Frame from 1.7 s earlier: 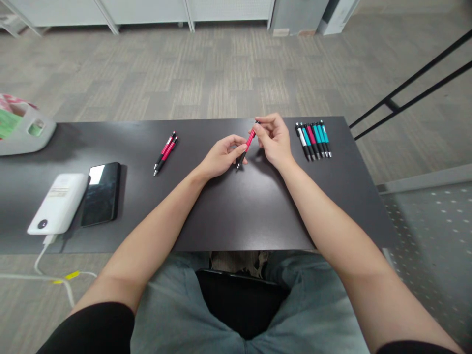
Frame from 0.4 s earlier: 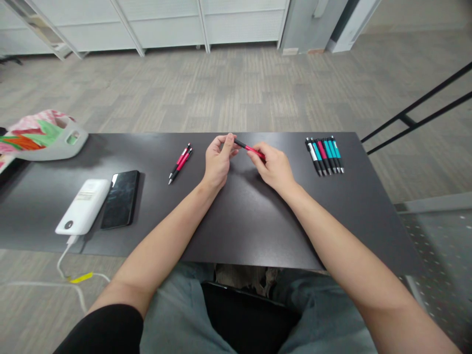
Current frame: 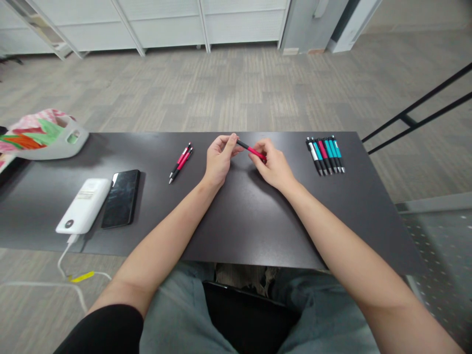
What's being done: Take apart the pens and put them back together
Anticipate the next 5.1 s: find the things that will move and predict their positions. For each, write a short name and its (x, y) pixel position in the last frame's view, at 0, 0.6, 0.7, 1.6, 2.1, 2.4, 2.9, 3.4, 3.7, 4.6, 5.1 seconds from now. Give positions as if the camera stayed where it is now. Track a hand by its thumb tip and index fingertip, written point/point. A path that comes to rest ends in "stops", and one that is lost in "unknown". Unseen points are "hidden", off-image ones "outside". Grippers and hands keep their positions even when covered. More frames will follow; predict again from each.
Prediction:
red pen barrel: (254, 152) (250, 148) (252, 148) (261, 145) (261, 145) (248, 151) (247, 151) (249, 152) (248, 152) (257, 156) (262, 151)
black pen grip: (243, 145) (242, 143) (243, 144) (255, 138) (253, 138) (242, 144) (240, 140) (239, 142) (238, 142) (240, 145) (229, 132)
left hand: (239, 129)/(235, 140) (239, 130)/(235, 140) (239, 130)/(235, 140) (236, 149)/(238, 148) (237, 157)/(239, 146) (247, 135)/(246, 133) (253, 133)/(247, 143) (252, 139)/(244, 143) (254, 138)/(243, 146) (250, 141)/(241, 147) (230, 123)/(224, 133)
right hand: (246, 153)/(251, 153) (249, 149)/(248, 153) (248, 150)/(250, 153) (253, 143)/(256, 147) (251, 146)/(254, 148) (243, 147)/(244, 158) (240, 147)/(247, 164) (240, 153)/(249, 157) (243, 150)/(248, 159) (242, 154)/(250, 155) (249, 147)/(251, 153)

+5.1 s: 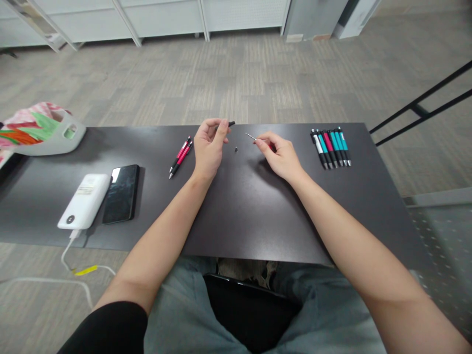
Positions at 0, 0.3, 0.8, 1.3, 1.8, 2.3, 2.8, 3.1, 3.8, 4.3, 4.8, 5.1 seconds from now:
black pen grip: (230, 124) (231, 126) (238, 140) (243, 151) stops
small pen spring: (249, 136) (256, 129) (254, 131) (253, 131) (253, 132) (252, 134) (245, 139) (235, 134) (244, 136) (247, 140) (249, 141) (250, 144)
left hand: (231, 114)/(224, 125) (235, 127)/(223, 127) (238, 131)/(231, 129) (243, 148)/(245, 143) (237, 153)/(240, 144) (233, 155)/(239, 143) (246, 138)/(239, 142) (230, 135)/(226, 138) (239, 143)/(243, 138) (246, 139)/(248, 141) (246, 144)/(250, 141) (244, 153)/(249, 140)

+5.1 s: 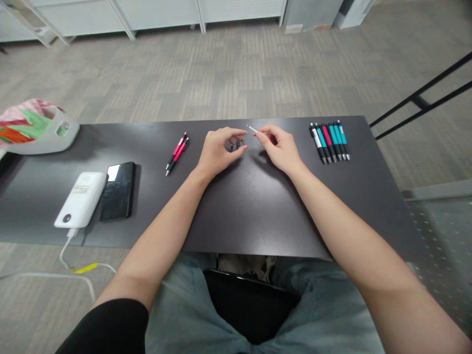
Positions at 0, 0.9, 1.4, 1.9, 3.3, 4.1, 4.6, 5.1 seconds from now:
white ink refill: (252, 129) (252, 130) (252, 129) (252, 130) (251, 131) (248, 136) (245, 126) (253, 145)
left hand: (242, 148)/(246, 135) (248, 149)/(248, 148) (247, 149)/(248, 147) (246, 150)/(244, 146) (245, 153)/(245, 142) (246, 136)/(243, 139) (235, 119)/(231, 127) (249, 158)/(251, 160)
right hand: (247, 131)/(255, 140) (247, 132)/(254, 140) (247, 132)/(254, 140) (249, 133)/(253, 140) (249, 134)/(253, 141) (243, 138)/(251, 145) (253, 129)/(256, 133) (262, 119)/(260, 126)

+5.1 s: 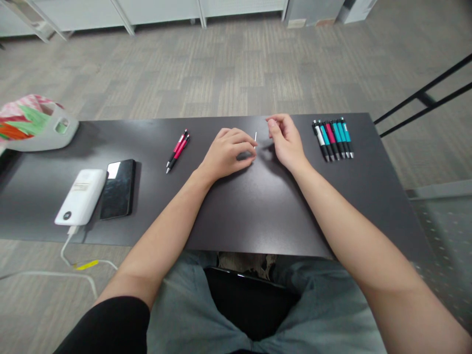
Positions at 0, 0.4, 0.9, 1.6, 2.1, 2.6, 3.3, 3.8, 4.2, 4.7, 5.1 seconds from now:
red pen barrel: (271, 125) (271, 125) (270, 127) (273, 139) (273, 142) (271, 134) (276, 132) (266, 144) stops
left hand: (251, 156)/(253, 158) (254, 166)/(259, 154) (251, 153)/(253, 143) (235, 134)/(235, 134) (233, 131)/(234, 133) (234, 131)/(236, 134) (234, 132)/(236, 133) (233, 131)/(237, 131) (232, 129)/(235, 130) (243, 140)/(245, 138) (257, 157)/(262, 152)
right hand: (265, 116)/(262, 123) (264, 120)/(262, 124) (265, 119)/(258, 127) (263, 142)/(263, 140) (261, 147)/(263, 144) (258, 137)/(263, 137) (268, 138)/(269, 134) (261, 152)/(259, 144) (264, 147)/(261, 132) (268, 164)/(257, 134) (265, 143)/(270, 135)

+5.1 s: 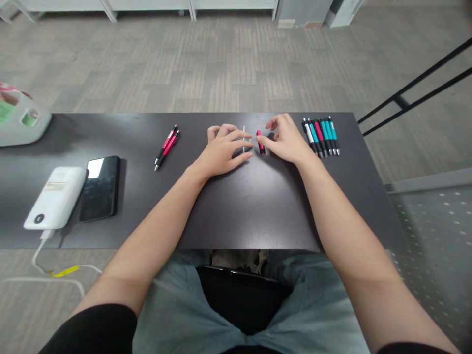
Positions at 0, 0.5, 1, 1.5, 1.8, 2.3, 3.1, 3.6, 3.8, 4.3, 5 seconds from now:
red pen barrel: (261, 143) (258, 141) (257, 131) (249, 136) (250, 137) (257, 124) (272, 114) (264, 119) (261, 123) (262, 122) (250, 134)
white ink refill: (244, 140) (244, 140) (244, 140) (244, 140) (244, 140) (244, 140) (257, 149) (235, 114) (234, 114) (235, 117) (233, 126)
small white plastic clicker piece: (250, 141) (249, 146) (242, 128) (240, 128) hidden hidden hidden hidden hidden hidden hidden
left hand: (249, 153)/(254, 149) (248, 147)/(246, 149) (239, 132)/(241, 132) (240, 122)/(240, 129) (241, 127)/(243, 130) (244, 144)/(243, 140) (240, 147)/(240, 150) (214, 109)/(218, 111) (217, 107)/(216, 113) (219, 110)/(216, 117) (241, 122)/(237, 127)
right hand: (257, 140)/(262, 132) (259, 147)/(264, 147) (256, 139)/(260, 138) (245, 143)/(246, 138) (244, 143)/(244, 138) (247, 125)/(253, 121) (259, 106)/(263, 108) (257, 121)/(258, 118) (256, 128)/(255, 124) (254, 126)/(256, 123) (243, 138)/(245, 135)

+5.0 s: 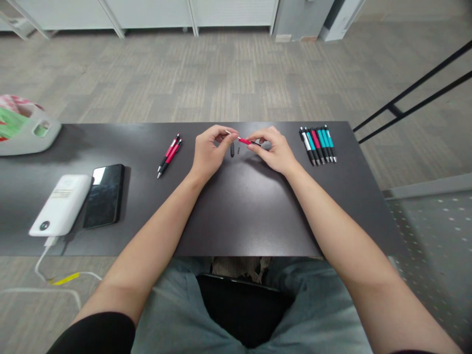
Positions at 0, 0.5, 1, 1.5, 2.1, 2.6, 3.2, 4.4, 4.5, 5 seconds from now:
white ink refill: (232, 136) (232, 134) (231, 134) (230, 134) (233, 131) (235, 130) (234, 131) (238, 127) (239, 123) (241, 123)
left hand: (240, 132)/(236, 136) (242, 130)/(235, 138) (243, 130)/(234, 140) (243, 128)/(235, 138) (244, 131)/(233, 129) (239, 128)/(236, 128) (237, 128)/(234, 133) (248, 145)/(239, 137) (244, 150)/(240, 142) (241, 155)/(242, 152)

